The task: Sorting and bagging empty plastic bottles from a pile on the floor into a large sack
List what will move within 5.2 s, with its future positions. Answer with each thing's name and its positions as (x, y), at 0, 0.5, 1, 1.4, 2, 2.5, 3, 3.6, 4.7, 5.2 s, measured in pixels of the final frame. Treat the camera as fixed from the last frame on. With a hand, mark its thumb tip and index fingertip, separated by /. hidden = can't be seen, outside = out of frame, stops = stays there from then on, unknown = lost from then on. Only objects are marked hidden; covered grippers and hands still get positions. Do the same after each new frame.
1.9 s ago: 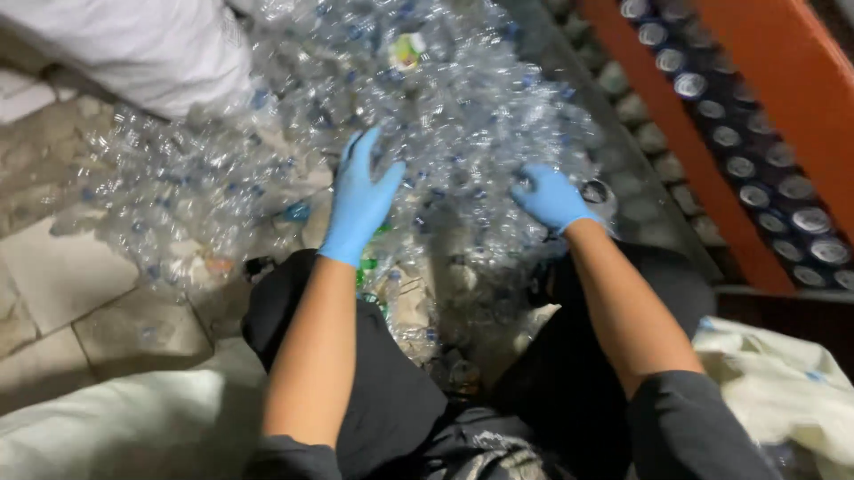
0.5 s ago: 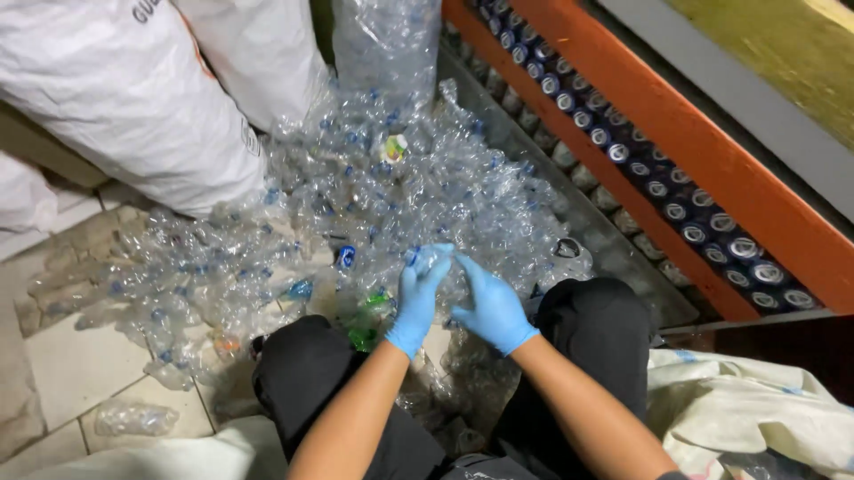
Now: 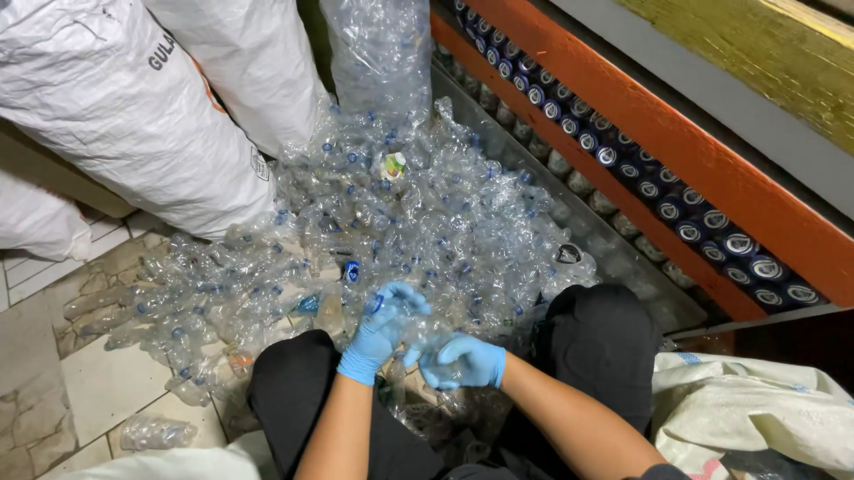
clear plastic bottle with blue neck ring: (414, 333) (413, 301) (416, 310) (426, 302) (422, 294) (437, 343) (429, 307) (436, 302) (850, 402) (794, 428)
left hand: (398, 305)/(409, 294) (412, 273)/(413, 278) (421, 285)/(426, 285) (419, 282)/(422, 273) (439, 276)/(420, 275) (411, 323)/(458, 302) (419, 293)/(439, 289) (426, 270)/(447, 272) (442, 278)/(450, 281) (436, 284)/(444, 286)
right hand: (441, 359)/(427, 361) (415, 320)/(421, 299) (419, 306)/(418, 315) (431, 295)/(426, 302) (421, 296)/(430, 295) (442, 339)/(423, 342) (428, 324)/(440, 316) (420, 317)/(437, 317) outside outside

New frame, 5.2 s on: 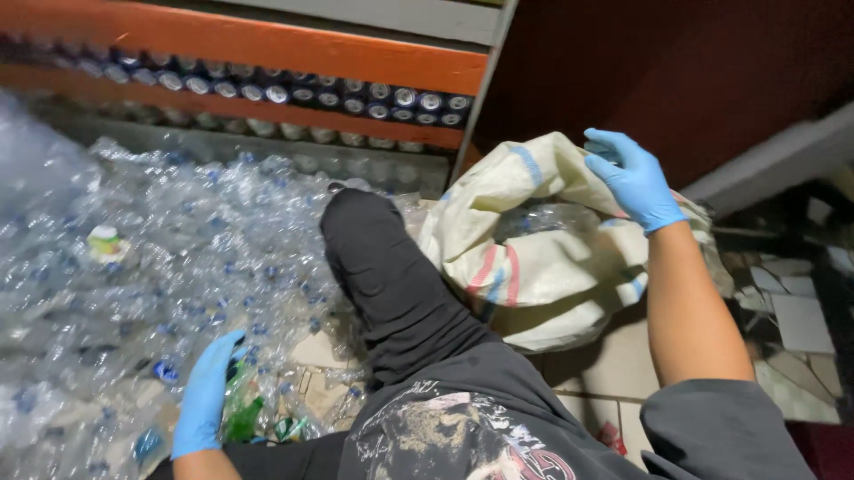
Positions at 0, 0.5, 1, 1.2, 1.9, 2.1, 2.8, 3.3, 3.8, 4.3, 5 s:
clear plastic bottle with blue neck ring: hidden hidden hidden hidden (187, 231) (198, 236) (244, 339) (230, 356) (257, 358) (252, 348) (248, 348)
left hand: (227, 348)/(243, 338) (197, 366)/(208, 352) (183, 368)/(176, 358) (215, 363)/(207, 358) (219, 364)/(211, 363) (192, 353)/(179, 351) (245, 336)/(198, 340) (225, 354)/(177, 351) (233, 349)/(216, 343) (236, 339)/(211, 343) (225, 342)/(203, 343)
right hand: (590, 163)/(590, 133) (377, 201)/(349, 165) (217, 295)/(208, 282) (201, 307)/(191, 294) (185, 248)/(174, 242) (174, 255)/(174, 248) (261, 377)/(263, 365) (235, 397)/(226, 394) (277, 400)/(270, 394) (265, 383)/(274, 366) (267, 380)/(262, 364)

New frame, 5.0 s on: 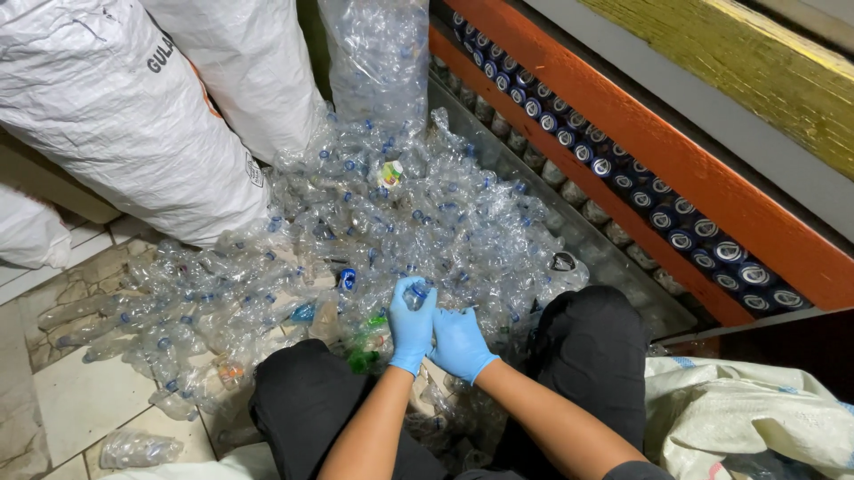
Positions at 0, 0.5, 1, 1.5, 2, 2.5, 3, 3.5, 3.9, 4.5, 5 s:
clear plastic bottle with blue neck ring: (427, 305) (428, 306) (429, 305) (429, 305) (499, 284) (725, 396) outside outside (849, 454) hidden hidden
left hand: (435, 291)/(424, 280) (442, 293)/(431, 283) (442, 295)/(431, 281) (443, 294)/(431, 277) (449, 290)/(441, 267) (462, 294)/(462, 274) (460, 303)/(464, 284) (444, 305)/(446, 289) (440, 304)/(441, 288) (437, 313)/(426, 276) (414, 319)/(392, 280)
right hand: (428, 339)/(434, 326) (429, 339)/(436, 328) (431, 338)/(438, 327) (433, 335)/(441, 322) (507, 318)/(517, 294) (760, 451)/(759, 409) outside outside outside (733, 340)/(755, 284) (482, 286)/(482, 246)

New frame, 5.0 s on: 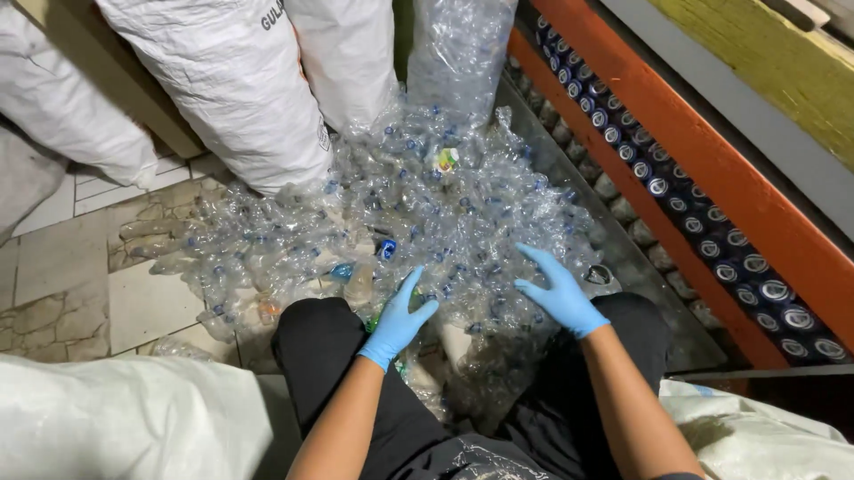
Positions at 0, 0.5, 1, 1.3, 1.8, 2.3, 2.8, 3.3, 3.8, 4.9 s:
clear plastic bottle with blue neck ring: hidden hidden hidden hidden hidden (456, 203) (467, 205) (470, 283) (462, 261) (476, 264)
left hand: (437, 307)/(422, 266) (437, 308)/(421, 266) (439, 309)/(424, 268) (440, 303)/(426, 263) (443, 242)/(428, 204) (450, 255)/(438, 214) (459, 227)/(432, 197) (474, 289)/(496, 295) (475, 292)/(475, 293) (471, 278)/(466, 280)
right hand: (510, 286)/(517, 247) (497, 294)/(500, 262) (493, 295)/(496, 261) (488, 287)/(492, 253) (452, 224)/(459, 207) (458, 199)/(467, 186) (478, 180)/(478, 190) (492, 265)/(461, 239) (452, 254)/(469, 238) (462, 255)/(486, 238)

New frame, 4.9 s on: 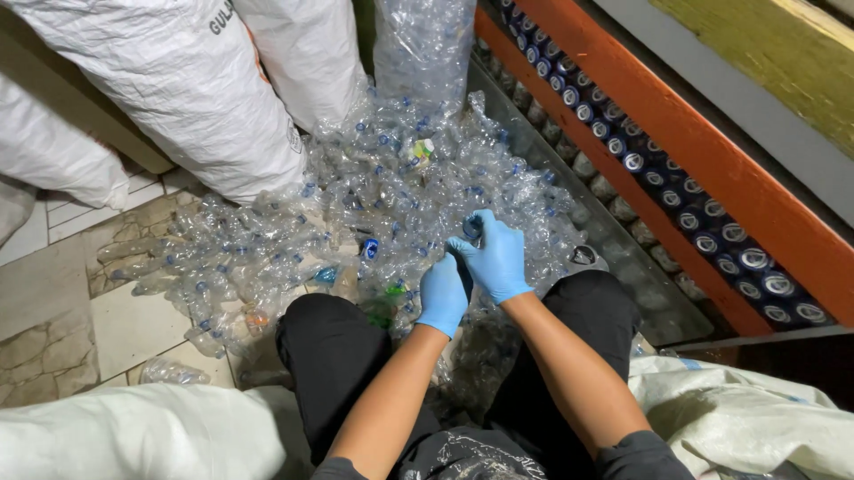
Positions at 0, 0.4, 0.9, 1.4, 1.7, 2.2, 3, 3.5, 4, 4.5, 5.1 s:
clear plastic bottle with blue neck ring: (464, 253) (501, 252) (810, 350) outside outside hidden hidden hidden hidden hidden hidden
clear plastic bottle with blue neck: hidden hidden hidden hidden hidden hidden hidden (467, 234) (447, 246) (475, 289) (467, 282)
left hand: (460, 268)/(456, 271) (495, 278)/(495, 286) (696, 385)/(721, 324) (740, 435)/(780, 388) (726, 428)/(761, 379) (655, 363)/(672, 305) (395, 231)/(368, 201) (398, 237)/(372, 205) (441, 228)/(431, 224) (481, 305)/(481, 304) (487, 323)/(466, 301)
right hand: (448, 246)/(472, 227) (488, 246)/(510, 222) (811, 353)/outside outside outside (831, 399)/outside (461, 224)/(471, 202) (469, 239)/(466, 223) (457, 269)/(442, 238) (484, 278)/(467, 247) (457, 273)/(466, 258)

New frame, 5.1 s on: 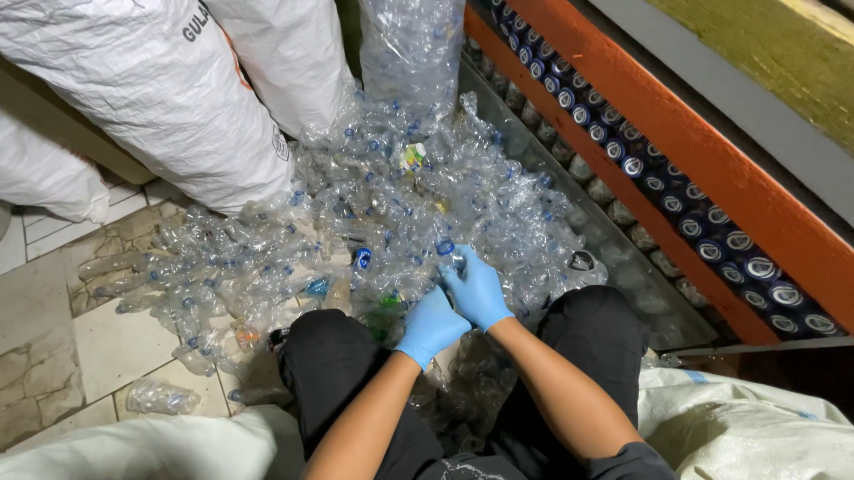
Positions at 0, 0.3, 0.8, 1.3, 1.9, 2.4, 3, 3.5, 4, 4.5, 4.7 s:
clear plastic bottle with blue neck: (450, 280) (454, 289) (468, 314) (456, 289) (466, 311) (461, 280) (559, 277) outside outside outside outside
left hand: (470, 321)/(450, 299) (472, 326)/(477, 306) (477, 345)/(477, 331) (471, 306)/(468, 318) (473, 319)/(480, 323) (489, 293)/(470, 279) (593, 303)/(568, 263) (773, 453)/(800, 387) (737, 433)/(754, 372) (700, 400)/(715, 343) (687, 386)/(698, 330)
right hand: (439, 272)/(449, 256) (465, 272)/(446, 248) (467, 290)/(465, 271) (450, 282)/(449, 261) (470, 279)/(458, 262) (450, 264)/(460, 249) (551, 264)/(570, 235) outside outside outside outside

